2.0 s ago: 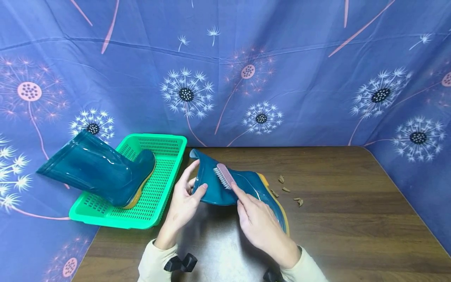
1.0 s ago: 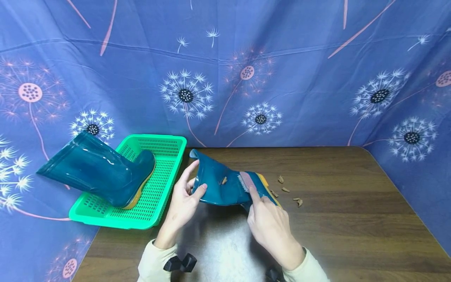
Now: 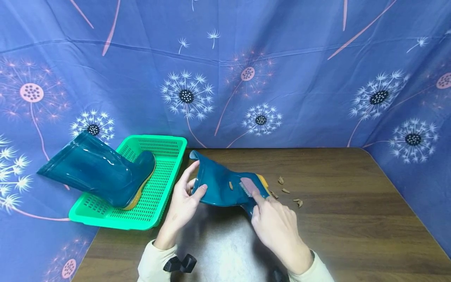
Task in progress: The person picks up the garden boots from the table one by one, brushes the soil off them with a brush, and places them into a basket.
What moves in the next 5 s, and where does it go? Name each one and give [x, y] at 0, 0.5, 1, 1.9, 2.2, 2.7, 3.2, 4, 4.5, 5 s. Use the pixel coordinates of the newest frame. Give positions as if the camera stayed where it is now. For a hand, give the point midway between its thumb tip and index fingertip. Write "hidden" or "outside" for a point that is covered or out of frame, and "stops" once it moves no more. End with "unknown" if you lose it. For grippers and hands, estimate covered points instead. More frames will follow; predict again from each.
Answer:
pink brush with white bristles: [253, 192] [259, 193] [243, 193] [265, 183] [260, 193] [253, 190] [254, 186] [260, 188] [289, 182] [291, 178]
small brown soil piece: [230, 186] [234, 186] [239, 186] [248, 186] hidden hidden hidden hidden hidden hidden
right hand: [257, 199] [260, 200] [250, 202] [268, 196] [266, 202] [264, 200] [268, 195] [272, 197] [302, 185] [304, 182]

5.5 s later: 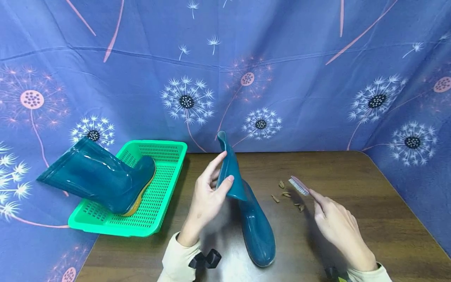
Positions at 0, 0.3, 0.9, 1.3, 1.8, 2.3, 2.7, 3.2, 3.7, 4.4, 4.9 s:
teal rubber boot: [243, 200] [251, 199] [263, 190] [263, 190] [259, 190] [248, 188] [244, 185] [224, 176] [235, 183] [241, 188] [238, 191]
pink brush with white bristles: [305, 190] [312, 191] [321, 187] [321, 189] [319, 190] [319, 191] [318, 192] [316, 191] [314, 192] [313, 193] [311, 195]
left hand: [234, 166] [254, 170] [255, 149] [263, 141] [254, 142] [226, 148] [217, 163] [201, 169] [232, 188] [244, 204] [233, 198]
right hand: [318, 196] [325, 198] [335, 196] [335, 198] [334, 199] [334, 199] [332, 200] [331, 199] [328, 201] [327, 201] [324, 203]

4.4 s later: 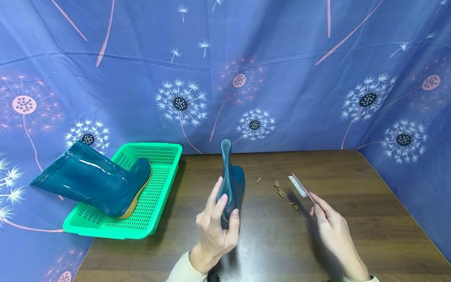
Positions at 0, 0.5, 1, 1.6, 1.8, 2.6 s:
teal rubber boot: [232, 188] [230, 191] [226, 188] [218, 188] [212, 186] [201, 180]
left hand: [235, 203] [225, 198] [213, 184] [201, 177] [197, 175] [179, 172]

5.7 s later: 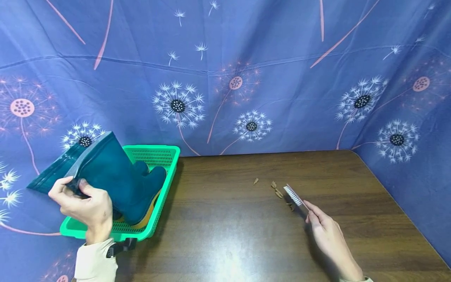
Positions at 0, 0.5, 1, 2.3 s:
left hand: [75, 178] [68, 185] [80, 185] unknown

